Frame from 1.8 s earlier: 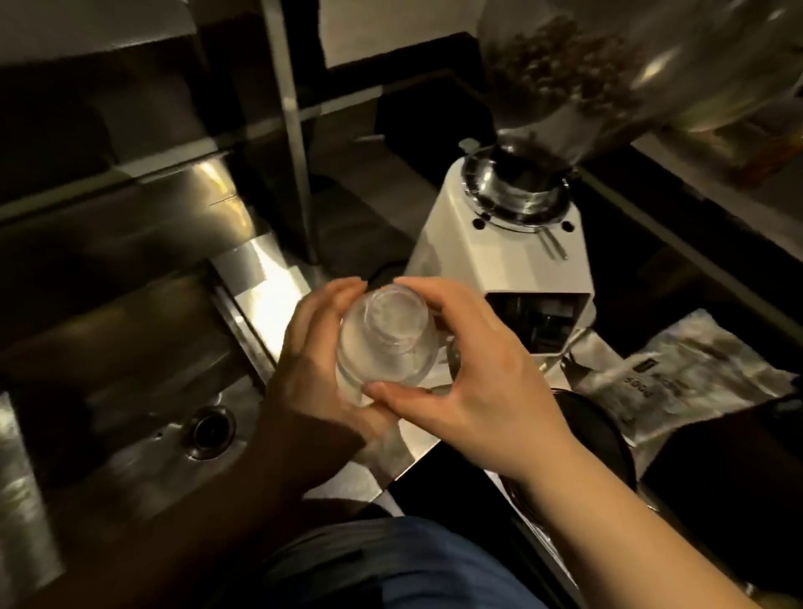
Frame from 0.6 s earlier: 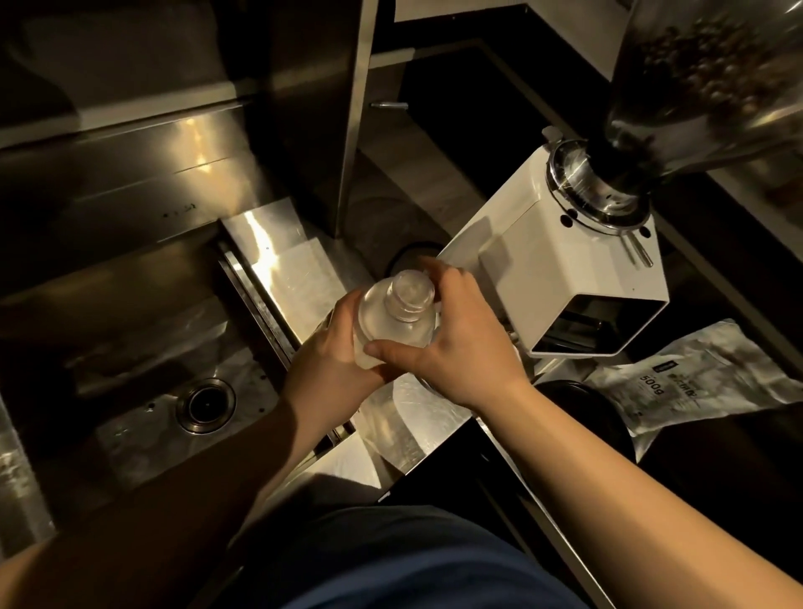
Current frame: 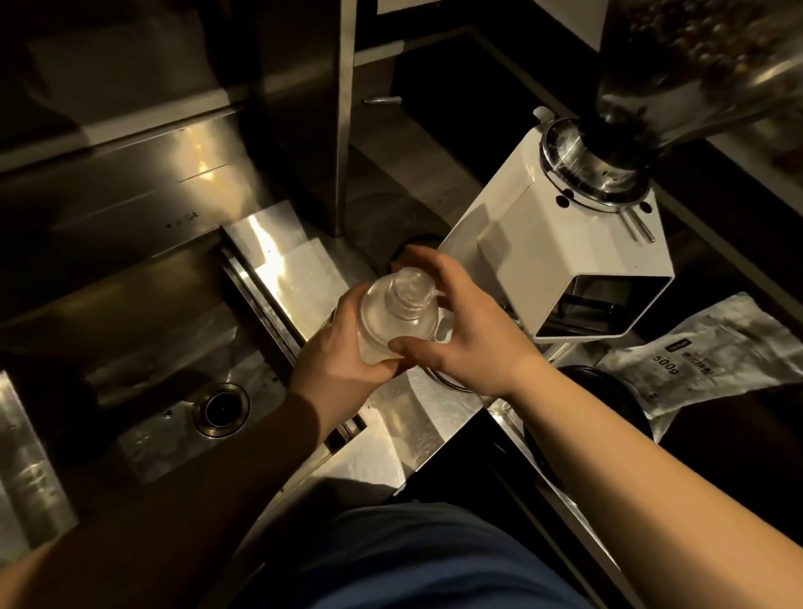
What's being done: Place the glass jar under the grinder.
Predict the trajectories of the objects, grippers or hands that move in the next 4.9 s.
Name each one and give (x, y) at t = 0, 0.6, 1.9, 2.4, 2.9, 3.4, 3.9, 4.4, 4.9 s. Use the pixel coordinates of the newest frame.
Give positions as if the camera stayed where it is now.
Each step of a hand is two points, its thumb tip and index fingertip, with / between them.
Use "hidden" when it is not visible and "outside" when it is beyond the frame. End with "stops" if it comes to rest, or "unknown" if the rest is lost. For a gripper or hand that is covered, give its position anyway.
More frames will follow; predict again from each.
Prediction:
right hand: (390, 349)/(408, 253) (372, 342)/(407, 238) (391, 345)/(401, 259) (377, 337)/(405, 253) (365, 330)/(406, 248) (378, 333)/(408, 243) (397, 348)/(400, 263) (380, 338)/(406, 254) (372, 326)/(415, 262)

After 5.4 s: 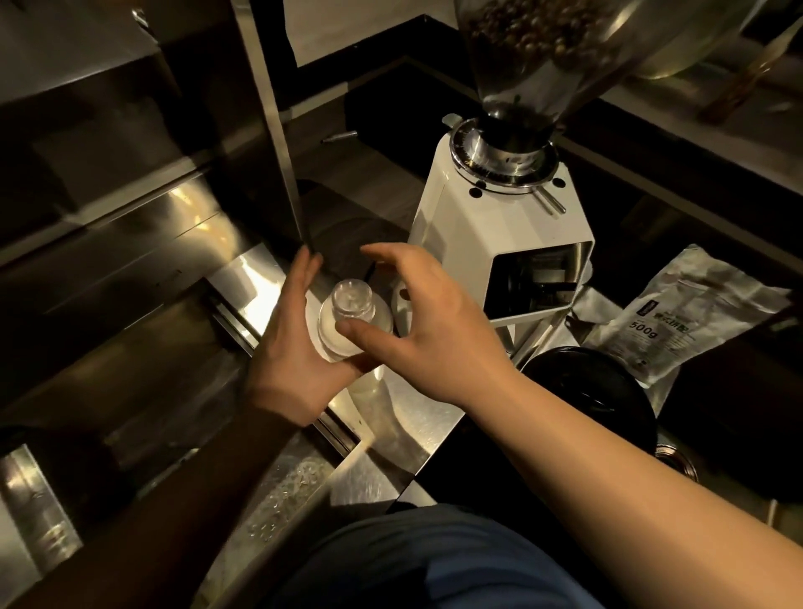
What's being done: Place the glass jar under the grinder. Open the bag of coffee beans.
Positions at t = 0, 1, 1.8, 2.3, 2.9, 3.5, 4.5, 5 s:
white 500g coffee bean bag: (684, 314) (684, 314) (684, 314) (699, 299) outside outside outside outside
left hand: (384, 357)/(308, 248) (673, 320)/(720, 219) (726, 324)/(731, 283) (738, 291)/(740, 261) outside unknown
right hand: (342, 321)/(367, 248) (697, 279)/(718, 231) (748, 285)/(747, 273) (766, 266)/(764, 259) outside unknown

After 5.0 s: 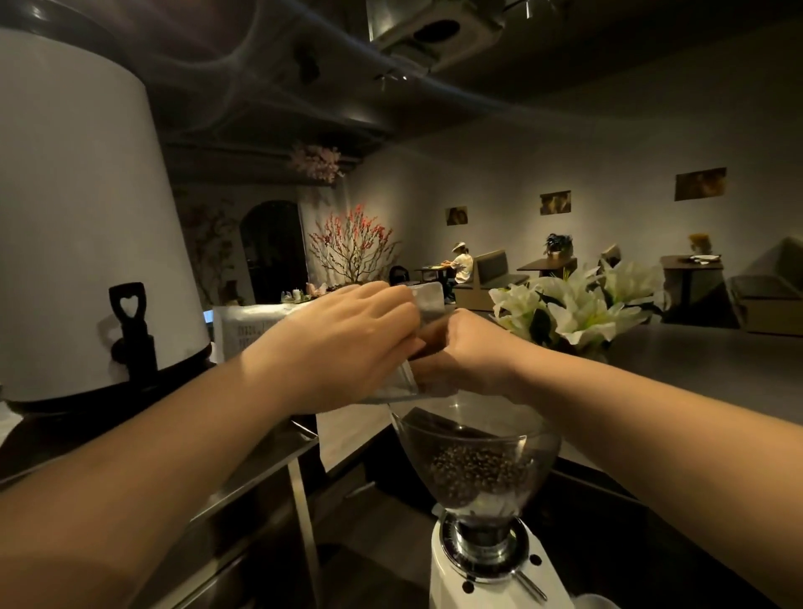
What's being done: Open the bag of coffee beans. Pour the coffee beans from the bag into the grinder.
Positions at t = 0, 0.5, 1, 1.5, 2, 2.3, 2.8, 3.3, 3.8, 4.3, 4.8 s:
white 500g coffee bean bag: (320, 342) (387, 347) (375, 358) (416, 348) (472, 374) (459, 358) (462, 362) (449, 362) (456, 360) (463, 359) (466, 369)
left hand: (419, 339)/(410, 338) (401, 386)/(396, 373) (301, 329)/(307, 317) (399, 308)/(362, 286) (468, 339)/(437, 280) (456, 337)/(425, 284) (451, 349)/(420, 298) (449, 328)/(404, 269) (465, 332)/(419, 295) (456, 344)/(435, 295) (468, 353)/(443, 301)
right hand: (402, 371)/(404, 371) (438, 365)/(440, 366) (444, 362)/(438, 403) (501, 354)/(479, 352) (492, 369)/(476, 351) (491, 374)/(474, 357) (480, 386)/(466, 376) (482, 415)/(476, 419) (499, 382)/(474, 371) (494, 384)/(473, 375) (485, 383)/(474, 376)

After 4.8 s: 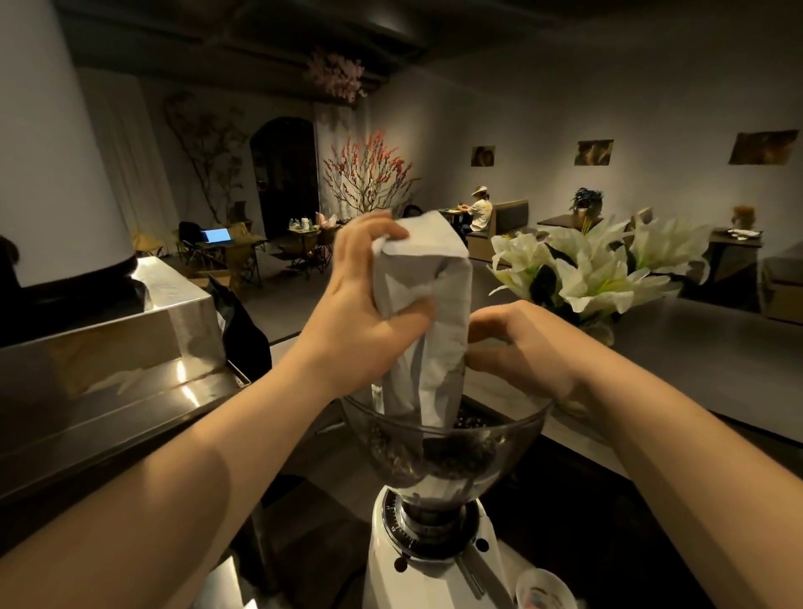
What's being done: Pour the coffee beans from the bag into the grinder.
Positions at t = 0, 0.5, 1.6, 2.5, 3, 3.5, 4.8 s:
white 500g coffee bean bag: (424, 329) (420, 332) (423, 343) (428, 347) (419, 328) (428, 336) (432, 345)
left hand: (429, 308)/(406, 235) (430, 307)/(400, 230) (435, 316)/(414, 231) (443, 330)/(422, 235) (430, 309)/(408, 223) (435, 310)/(411, 228) (440, 317)/(422, 230)

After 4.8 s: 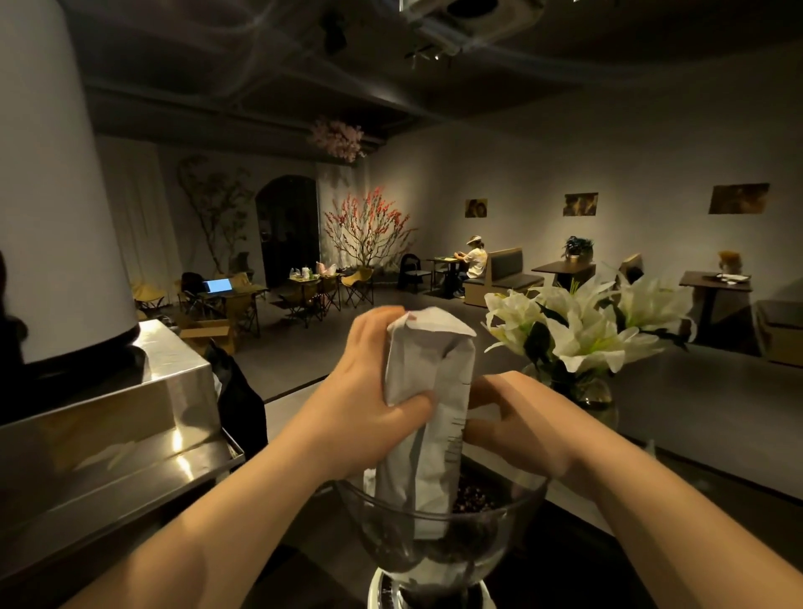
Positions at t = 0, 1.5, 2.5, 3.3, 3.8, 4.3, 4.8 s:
white 500g coffee bean bag: (427, 417) (420, 422) (418, 401) (373, 368) (270, 331) (407, 398) (439, 391)
left hand: (433, 391)/(414, 306) (425, 387)/(400, 305) (417, 377)/(397, 303) (372, 359)/(319, 293) (256, 341)/(186, 304) (215, 429)/(292, 371) (300, 359)/(326, 376)
right hand: (442, 415)/(432, 401) (444, 412)/(439, 404) (443, 412)/(439, 404) (490, 431)/(487, 395) (488, 397)/(479, 403) (558, 376)/(539, 382) (584, 437)/(570, 447)

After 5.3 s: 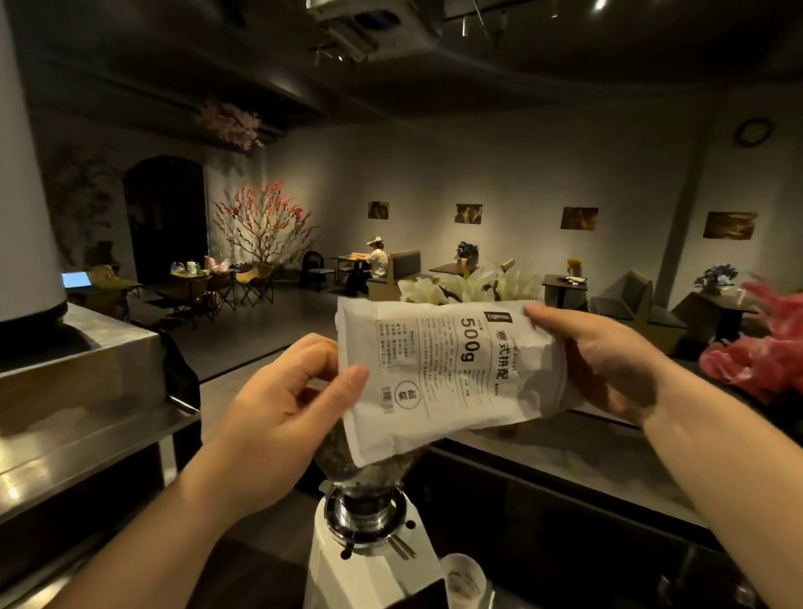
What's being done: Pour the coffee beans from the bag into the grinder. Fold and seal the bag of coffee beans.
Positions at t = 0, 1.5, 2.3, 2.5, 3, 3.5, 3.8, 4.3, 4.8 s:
white 500g coffee bean bag: (449, 372) outside (577, 583) (575, 579) (573, 574) (602, 597) outside (593, 592) (572, 585)
left hand: (356, 375)/(368, 380) (590, 597)/(588, 580) (581, 545)/(577, 531) (571, 533)/(574, 525) (578, 551)/(584, 503) (584, 585)/(584, 568) (578, 561)/(554, 565) (570, 553)/(567, 530) (544, 543)/(554, 545)
right hand: (524, 305)/(505, 323) (603, 589)/(623, 569) (613, 560)/(614, 548) (614, 558)/(617, 553) (602, 556)/(600, 551) (614, 558)/(616, 550) (615, 568)/(615, 567) (611, 561)/(615, 560) (594, 568)/(605, 569)

